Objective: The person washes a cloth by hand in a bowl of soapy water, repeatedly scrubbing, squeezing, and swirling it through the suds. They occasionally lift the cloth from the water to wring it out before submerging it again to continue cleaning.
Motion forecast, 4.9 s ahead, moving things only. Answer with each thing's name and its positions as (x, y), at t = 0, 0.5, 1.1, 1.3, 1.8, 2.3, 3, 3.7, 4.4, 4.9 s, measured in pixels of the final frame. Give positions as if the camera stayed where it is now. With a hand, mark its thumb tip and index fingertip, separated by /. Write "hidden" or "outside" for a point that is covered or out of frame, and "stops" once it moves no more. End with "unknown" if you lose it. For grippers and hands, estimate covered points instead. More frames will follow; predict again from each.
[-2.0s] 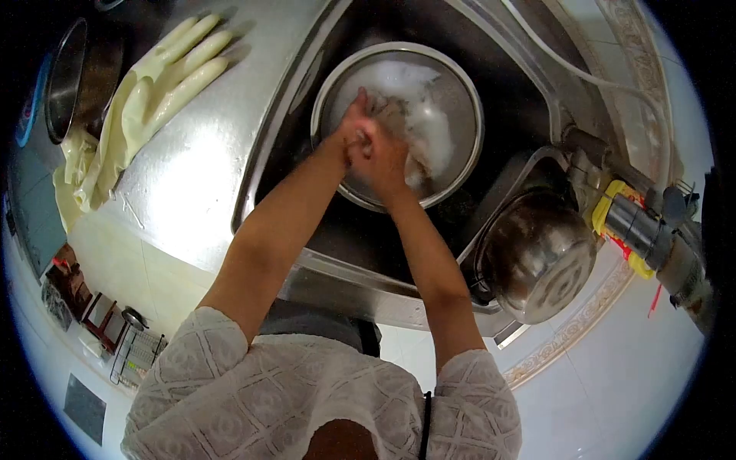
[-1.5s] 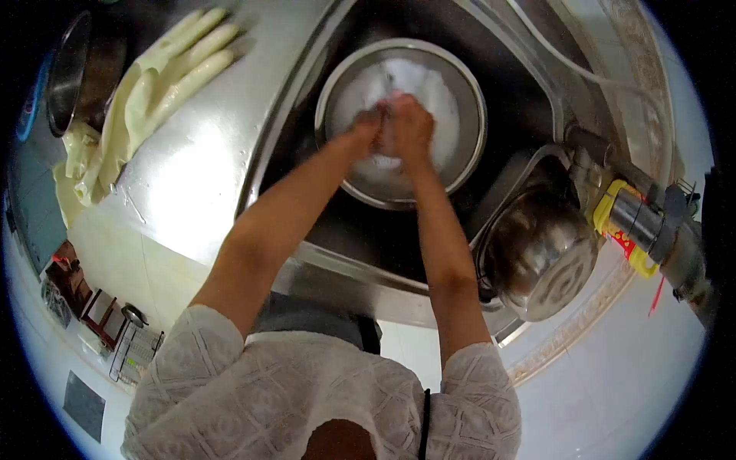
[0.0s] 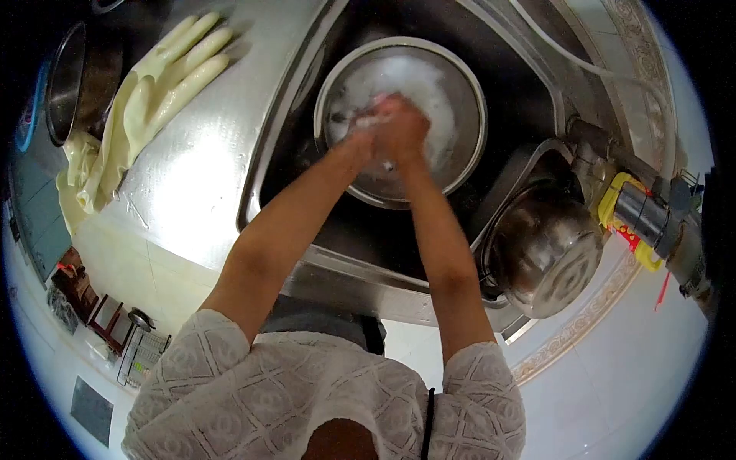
beige cloth: (373, 120) (411, 106) (392, 109) (393, 100) (379, 131) (403, 108) (399, 105) (412, 117) (391, 113) (383, 131)
left hand: (386, 95)/(401, 103) (401, 68)/(378, 67) (386, 120)/(359, 107) (378, 112)/(356, 88) (415, 106)/(406, 98) (381, 65)/(398, 84) (398, 92)/(384, 83) (396, 79)/(407, 83) (377, 84)/(363, 90) (391, 89)/(398, 94)
right hand: (364, 111)/(377, 113) (434, 88)/(438, 98) (411, 121)/(416, 109) (417, 120)/(424, 107) (358, 160)/(370, 142) (457, 99)/(449, 98) (412, 111)/(421, 99) (434, 102)/(433, 102) (410, 111)/(419, 96) (369, 137)/(380, 127)

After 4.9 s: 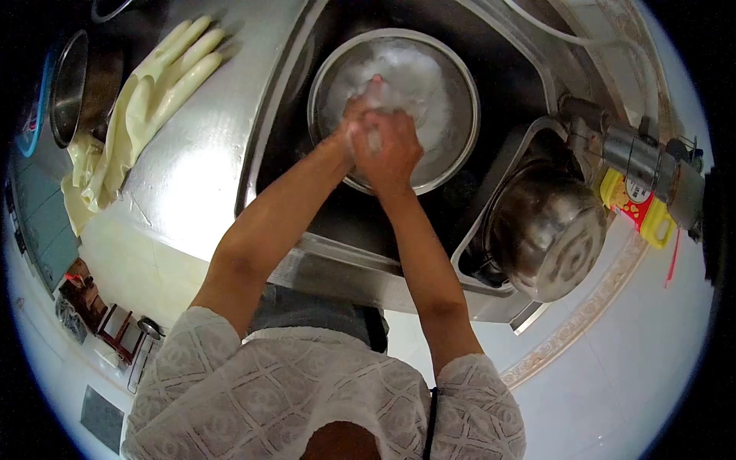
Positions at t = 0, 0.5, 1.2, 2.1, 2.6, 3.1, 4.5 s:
beige cloth: (373, 120) (386, 77) (387, 99) (393, 103) (379, 102) (371, 117) (383, 105)
left hand: (377, 79)/(387, 85) (377, 77)/(355, 63) (364, 65)/(370, 73) (368, 66)/(356, 64) (363, 84)/(344, 86) (363, 70)/(390, 82) (367, 90)/(339, 89)
right hand: (357, 124)/(368, 114) (396, 99)/(414, 94) (384, 119)/(388, 99) (417, 116)/(426, 109) (389, 130)/(398, 122) (366, 155)/(366, 138) (385, 122)/(406, 102)

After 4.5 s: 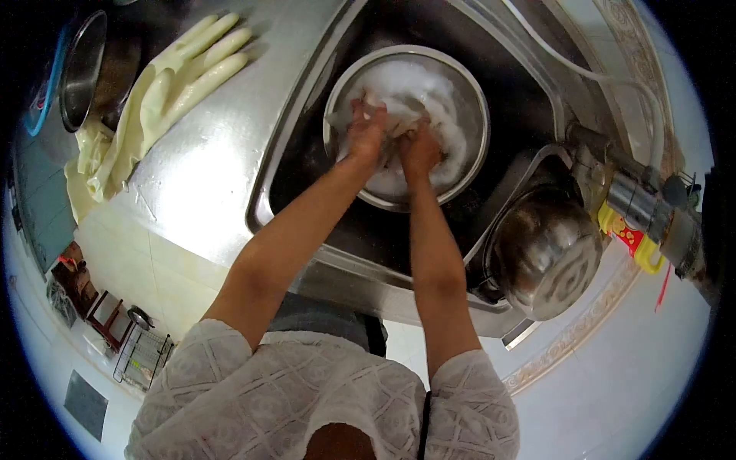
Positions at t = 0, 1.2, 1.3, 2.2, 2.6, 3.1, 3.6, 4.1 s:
beige cloth: (397, 118) (398, 112) (407, 113) (402, 139) (429, 138) (417, 119) (411, 124) (436, 120)
left hand: (384, 104)/(355, 99) (410, 98)/(391, 69) (408, 104)/(387, 70) (410, 83)/(434, 102) (416, 86)/(427, 105) (410, 97)/(384, 76) (391, 83)/(409, 95) (434, 112)/(430, 112)
right hand: (397, 135)/(419, 117) (412, 115)/(434, 86) (401, 131)/(401, 106) (379, 159)/(395, 138) (437, 91)/(430, 98) (412, 119)/(429, 106) (419, 126)/(414, 113) (429, 110)/(433, 110)

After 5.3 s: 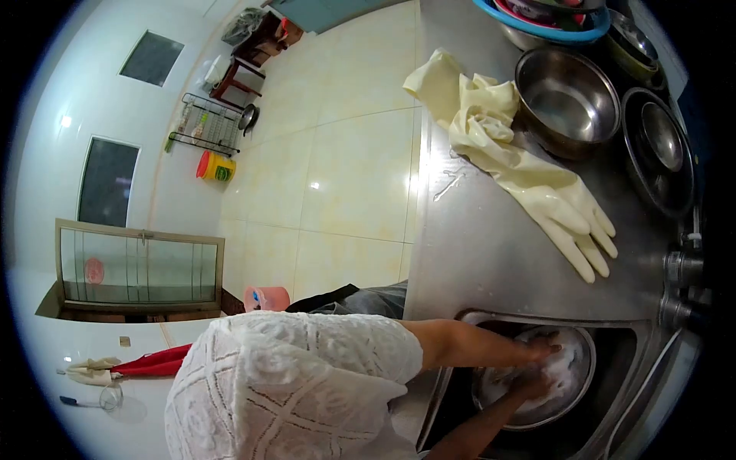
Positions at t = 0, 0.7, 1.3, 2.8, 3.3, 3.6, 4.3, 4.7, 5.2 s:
left hand: (565, 341)/(562, 352) (563, 368)/(557, 372) (563, 346)/(562, 348) (577, 356)/(572, 345) (545, 363)/(557, 343) (557, 356)/(560, 352) (549, 342)/(543, 341) (541, 367)/(558, 353) (542, 365)/(552, 343)
right hand: (554, 373)/(552, 363) (558, 363)/(557, 361) (537, 357)/(547, 360) (551, 395)/(549, 392) (530, 363)/(544, 367) (539, 369)/(547, 366) (565, 375)/(567, 375) (523, 354)/(541, 359) (536, 369)/(548, 368)

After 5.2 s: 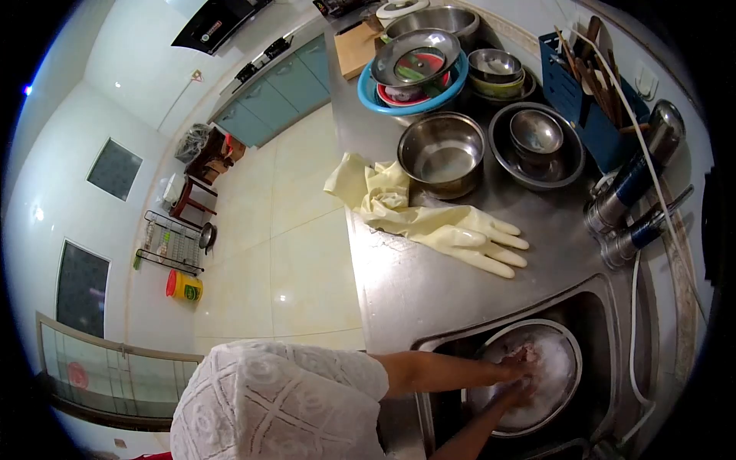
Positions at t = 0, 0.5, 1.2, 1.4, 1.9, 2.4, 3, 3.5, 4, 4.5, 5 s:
beige cloth: (523, 368) (504, 366) (514, 372) (524, 361) (515, 354) (513, 365) (511, 350) (504, 365) (515, 371) (520, 354) (517, 364)
left hand: (527, 368)/(529, 347) (522, 354)/(520, 360) (513, 339)/(524, 310) (511, 347)/(522, 322) (512, 363)/(497, 364) (523, 359)/(527, 371) (517, 347)/(508, 334) (527, 338)/(530, 354) (531, 354)/(520, 350) (516, 352)/(508, 326) (532, 339)/(531, 352)
right hand: (523, 373)/(535, 368) (498, 357)/(507, 356) (542, 396)/(548, 397) (520, 382)/(542, 381) (496, 377)/(512, 371) (491, 363)/(499, 370) (505, 370)/(517, 367) (488, 372)/(494, 373) (535, 377)/(530, 382) (501, 376)/(522, 367) (500, 378)/(508, 369)

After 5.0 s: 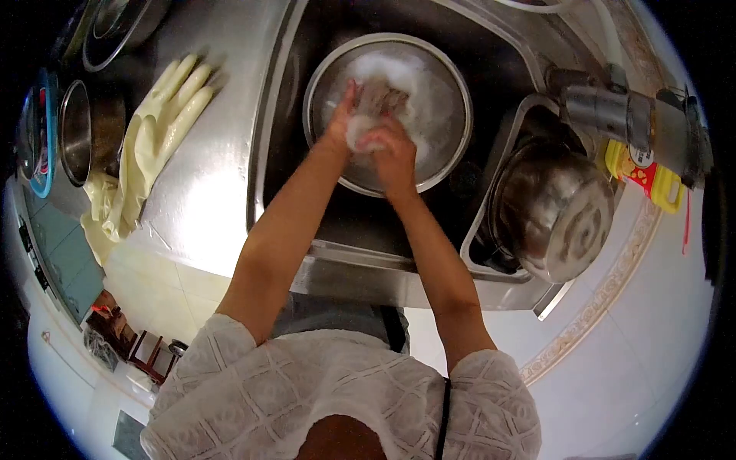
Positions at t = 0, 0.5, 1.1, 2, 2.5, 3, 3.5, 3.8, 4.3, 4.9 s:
beige cloth: (374, 113) (381, 126) (372, 105) (360, 132) (370, 97) (375, 112) (361, 140) (386, 131) (373, 102) (375, 119)
left hand: (355, 79)/(378, 86) (367, 98)/(376, 99) (353, 94)/(330, 97) (356, 86)/(386, 98) (355, 92)/(333, 87) (337, 88)/(346, 96) (356, 89)/(382, 93) (377, 94)/(395, 98) (367, 86)/(352, 68) (352, 94)/(354, 96)
right hand: (374, 143)/(366, 129) (390, 96)/(397, 99) (389, 129)/(392, 108) (346, 126)/(363, 112) (375, 108)/(394, 85) (385, 121)/(387, 102) (352, 168)/(358, 141) (388, 98)/(401, 94) (380, 122)/(386, 93) (377, 115)/(386, 99)

